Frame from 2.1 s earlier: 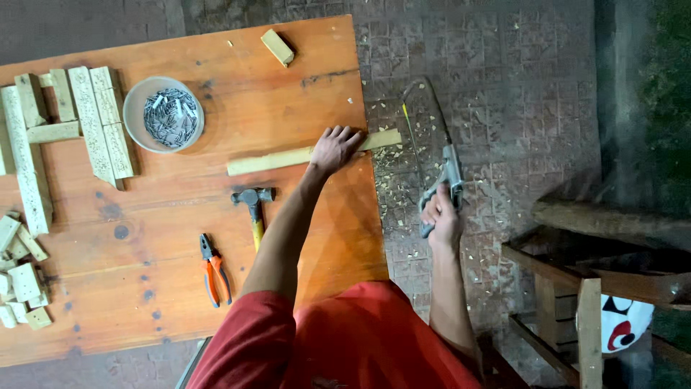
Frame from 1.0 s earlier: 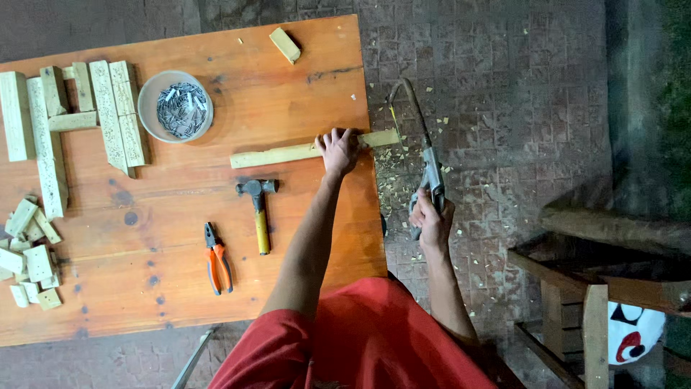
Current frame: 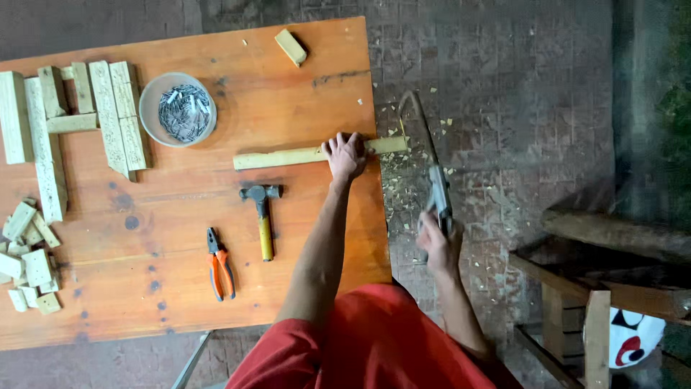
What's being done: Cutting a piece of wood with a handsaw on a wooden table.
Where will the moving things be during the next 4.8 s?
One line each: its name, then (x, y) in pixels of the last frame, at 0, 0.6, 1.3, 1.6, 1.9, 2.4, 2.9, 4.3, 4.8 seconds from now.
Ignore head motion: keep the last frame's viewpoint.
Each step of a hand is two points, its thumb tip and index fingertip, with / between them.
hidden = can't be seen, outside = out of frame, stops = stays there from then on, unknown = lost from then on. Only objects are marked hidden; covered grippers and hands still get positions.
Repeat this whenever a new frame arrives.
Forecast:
hacksaw with grey handle: (435, 171) (415, 114) (435, 169) (435, 159) (438, 162) (432, 167) (427, 147) (425, 139) (419, 111)
right hand: (423, 207)/(425, 234) (403, 140)/(407, 161) (458, 203)/(434, 237) (457, 184)/(432, 220) (456, 183)/(434, 221) (446, 191)/(427, 228) (443, 162)/(425, 199) (443, 162)/(428, 200) (438, 122)/(417, 152)

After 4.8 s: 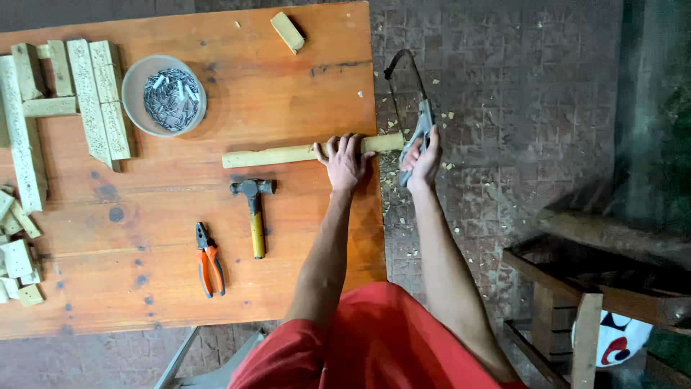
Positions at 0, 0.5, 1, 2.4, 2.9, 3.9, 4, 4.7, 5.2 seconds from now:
hacksaw with grey handle: (421, 113) (438, 171) (435, 175) (412, 121) (423, 152) (429, 174) (431, 185) (427, 163) (416, 110)
right hand: (441, 127)/(417, 157) (459, 208)/(433, 241) (421, 223)/(428, 223) (405, 140)/(404, 164) (411, 176)/(412, 195) (418, 204)/(421, 235) (419, 223)/(423, 258) (413, 194)/(414, 220) (408, 137)/(406, 153)

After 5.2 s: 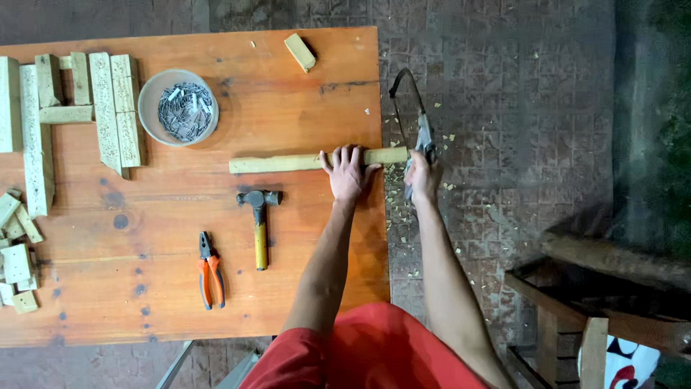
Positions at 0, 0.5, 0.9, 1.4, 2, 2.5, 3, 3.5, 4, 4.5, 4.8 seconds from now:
hacksaw with grey handle: (421, 125) (433, 179) (419, 125) (428, 186) (441, 178) (431, 154) (422, 126) (430, 161) (425, 140) stops
right hand: (413, 151)/(412, 167) (418, 218)/(418, 237) (407, 152)/(407, 169) (410, 232)/(414, 267) (435, 217)/(436, 227) (420, 179)/(418, 203) (413, 142)/(412, 156) (418, 193)/(417, 211) (414, 163)/(410, 183) (413, 166)/(412, 181) (411, 171)/(409, 193)

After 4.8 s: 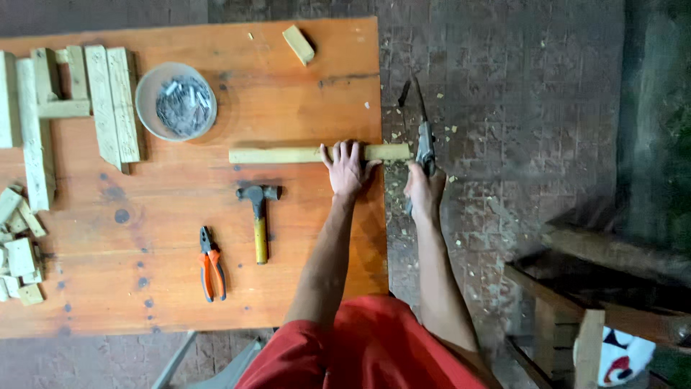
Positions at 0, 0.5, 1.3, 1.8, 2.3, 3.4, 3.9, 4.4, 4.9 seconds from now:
hacksaw with grey handle: (423, 133) (431, 154) (440, 188) (419, 131) (431, 163) (428, 151) (430, 186) (422, 125) (427, 175)
right hand: (410, 164)/(408, 186) (419, 179)/(419, 199) (426, 222)/(426, 246) (411, 140)/(416, 157) (421, 207)/(423, 233) (415, 188)/(416, 205) (419, 234)/(418, 255) (409, 161)/(409, 173) (414, 215)/(411, 234)

